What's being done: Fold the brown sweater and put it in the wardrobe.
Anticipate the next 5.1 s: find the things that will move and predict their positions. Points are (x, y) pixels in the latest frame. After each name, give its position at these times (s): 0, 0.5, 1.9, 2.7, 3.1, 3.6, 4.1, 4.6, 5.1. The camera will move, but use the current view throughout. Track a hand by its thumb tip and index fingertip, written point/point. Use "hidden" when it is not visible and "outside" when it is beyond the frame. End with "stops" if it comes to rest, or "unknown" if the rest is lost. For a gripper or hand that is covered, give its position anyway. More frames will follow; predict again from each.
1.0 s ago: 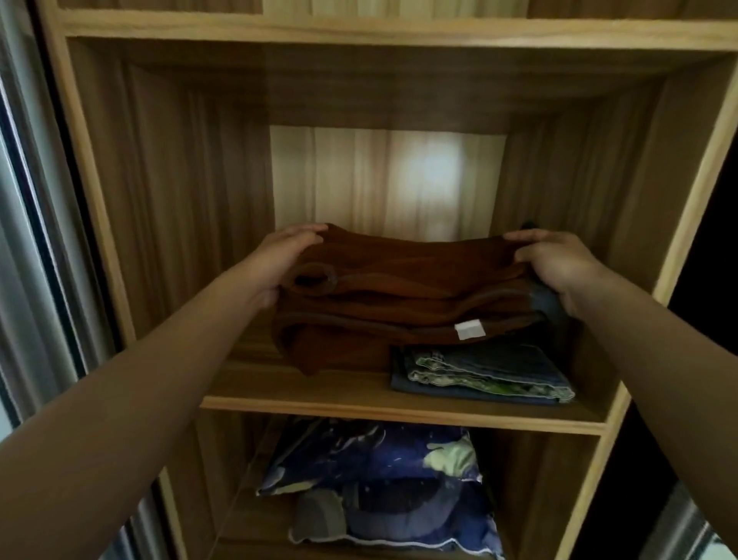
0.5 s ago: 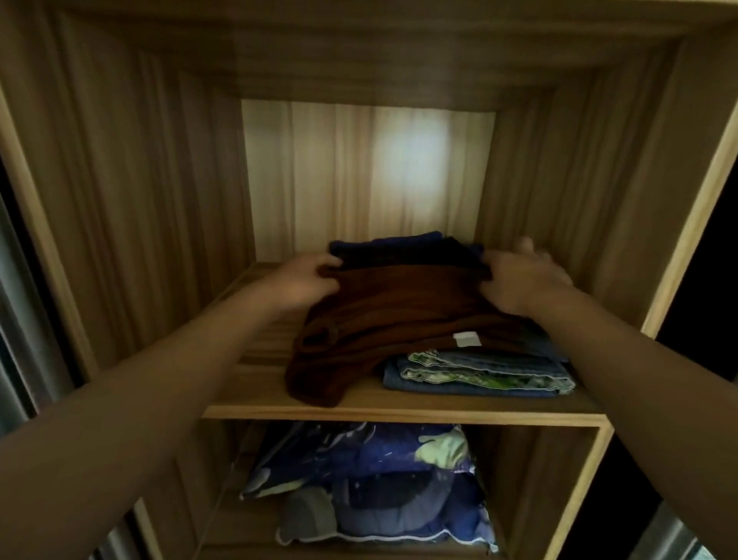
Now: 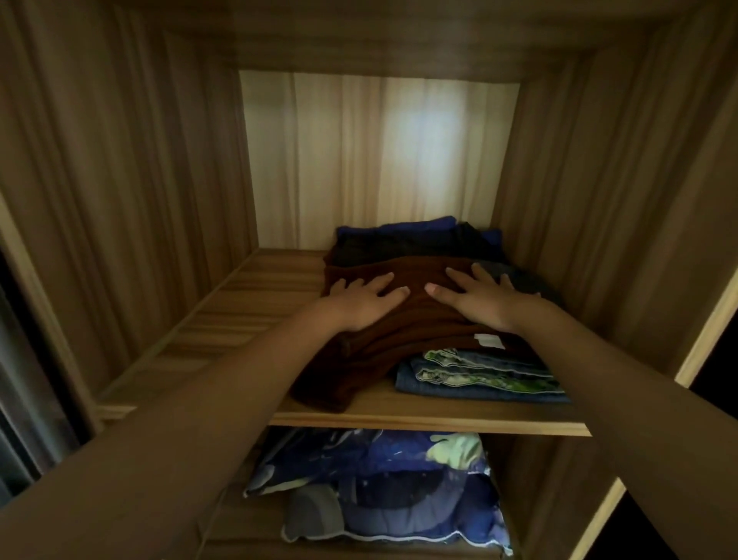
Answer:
white sliding wardrobe door: (29, 387) (29, 387) (29, 387) outside (37, 392) (166, 397) (306, 356) (411, 331) (447, 327)
left hand: (407, 287)/(391, 273) (388, 291)/(373, 277) (5, 524)/(9, 453) (63, 472)/(64, 424) (167, 465)/(158, 413) (361, 467)/(363, 440) (530, 486)/(534, 440) (636, 500)/(639, 439) (690, 510)/(690, 444)
right hand: (425, 285)/(444, 268) (436, 286)/(456, 269) outside/(25, 373) (3, 358)/(50, 307) (133, 378)/(144, 292) (361, 372)/(357, 319) (586, 345)/(580, 324) (695, 352)/(686, 341) outside

